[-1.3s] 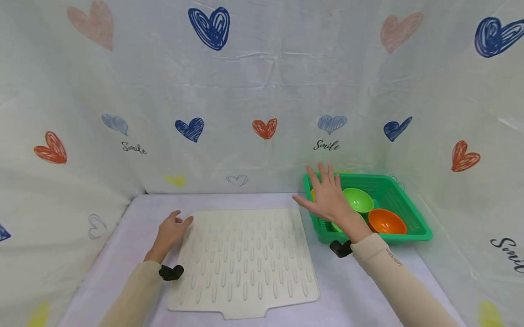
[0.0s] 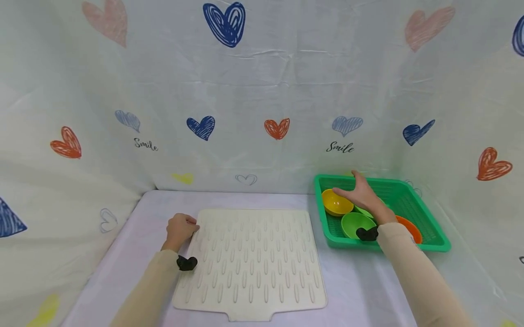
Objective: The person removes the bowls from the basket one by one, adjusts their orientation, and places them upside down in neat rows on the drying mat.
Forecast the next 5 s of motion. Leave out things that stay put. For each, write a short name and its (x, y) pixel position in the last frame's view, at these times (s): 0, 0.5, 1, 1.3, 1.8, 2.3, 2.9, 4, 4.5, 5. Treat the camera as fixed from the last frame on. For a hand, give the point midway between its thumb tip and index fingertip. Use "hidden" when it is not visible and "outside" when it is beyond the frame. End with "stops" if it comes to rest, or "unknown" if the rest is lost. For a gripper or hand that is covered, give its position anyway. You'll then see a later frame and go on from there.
yellow bowl: (337, 203) (337, 203) (337, 203) (334, 200) (333, 199) (341, 196) (339, 192) (313, 201) (296, 213) (289, 221)
right hand: (343, 179) (338, 190) (336, 194) (333, 199) (334, 199) (339, 193) (336, 189) (310, 201) (294, 213) (285, 220)

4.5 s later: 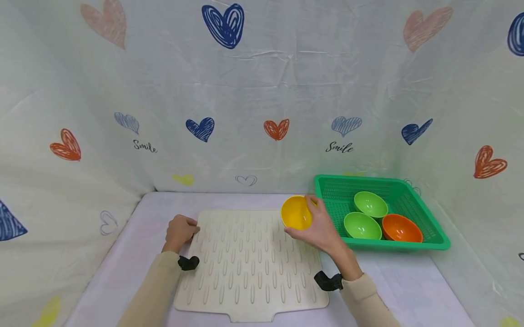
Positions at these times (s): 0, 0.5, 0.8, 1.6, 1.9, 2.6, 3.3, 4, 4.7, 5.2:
yellow bowl: (297, 213) (289, 221) (284, 225) (273, 232) (268, 237) (261, 245) stops
left hand: (192, 230) (193, 229) (192, 229) (190, 231) (191, 232) (200, 210) (247, 236) (253, 245) stops
right hand: (294, 213) (286, 220) (279, 224) (268, 232) (262, 238) (255, 246) stops

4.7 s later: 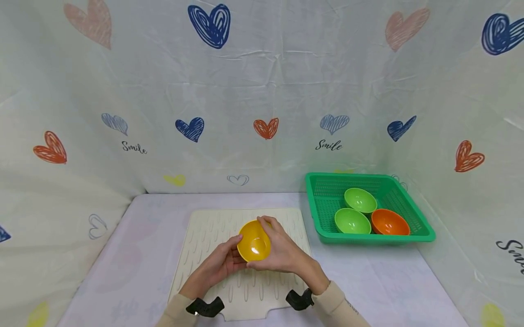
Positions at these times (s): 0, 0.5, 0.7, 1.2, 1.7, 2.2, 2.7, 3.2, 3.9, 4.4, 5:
yellow bowl: (255, 242) (254, 242) (254, 241) (254, 239) (253, 235) (245, 231) (241, 227) (248, 243) (254, 249) (253, 243) (239, 247)
left hand: (245, 241) (244, 242) (243, 241) (242, 239) (239, 236) (230, 230) (231, 233) (240, 254) (246, 262) (240, 244) (226, 247)
right hand: (249, 242) (248, 243) (248, 242) (248, 241) (253, 233) (260, 224) (264, 220) (259, 235) (253, 246) (254, 242) (242, 245)

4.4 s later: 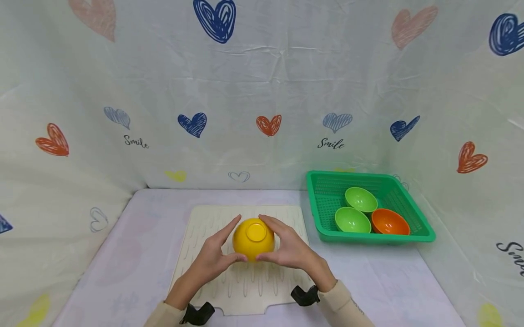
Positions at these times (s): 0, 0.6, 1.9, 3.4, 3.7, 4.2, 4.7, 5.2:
yellow bowl: (254, 240) (240, 243) (209, 228) stops
left hand: (241, 241) (227, 243) (197, 225) (181, 235) stops
right hand: (255, 239) (242, 241) (211, 224) (211, 226) (221, 202) (306, 153) (360, 159) (367, 174)

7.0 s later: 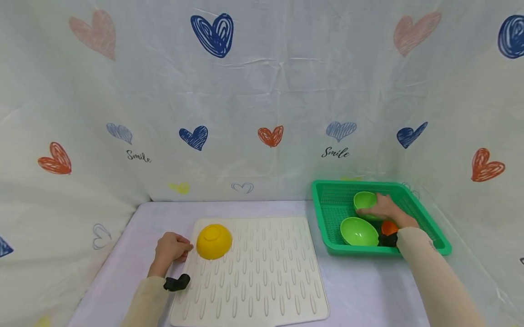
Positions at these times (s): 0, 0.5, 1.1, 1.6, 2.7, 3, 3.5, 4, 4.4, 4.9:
light green bowl: (367, 203) (366, 198) (357, 196) (342, 202) (304, 222) (293, 227) (281, 232) (273, 237) (271, 239) (264, 241)
left hand: (184, 250) (184, 250) (184, 250) (184, 250) (184, 250) (184, 249) (184, 249) (182, 247) (184, 220) (235, 231)
right hand: (368, 204) (366, 196) (357, 194) (342, 201) (300, 221) (289, 225) (277, 231) (268, 237) (265, 238) (259, 241)

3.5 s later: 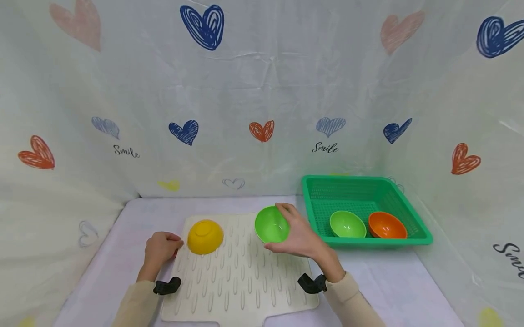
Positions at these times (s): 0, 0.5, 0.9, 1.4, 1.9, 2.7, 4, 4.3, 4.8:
light green bowl: (273, 225) (264, 231) (262, 232) (255, 235) (253, 236) (253, 239) (252, 237) (254, 243) (254, 248)
left hand: (175, 246) (172, 244) (175, 216) (226, 226) (243, 238) (242, 239) (246, 242) (251, 254) (252, 263)
right hand: (268, 225) (259, 231) (257, 232) (250, 235) (248, 237) (248, 239) (270, 221) (263, 232) (257, 245)

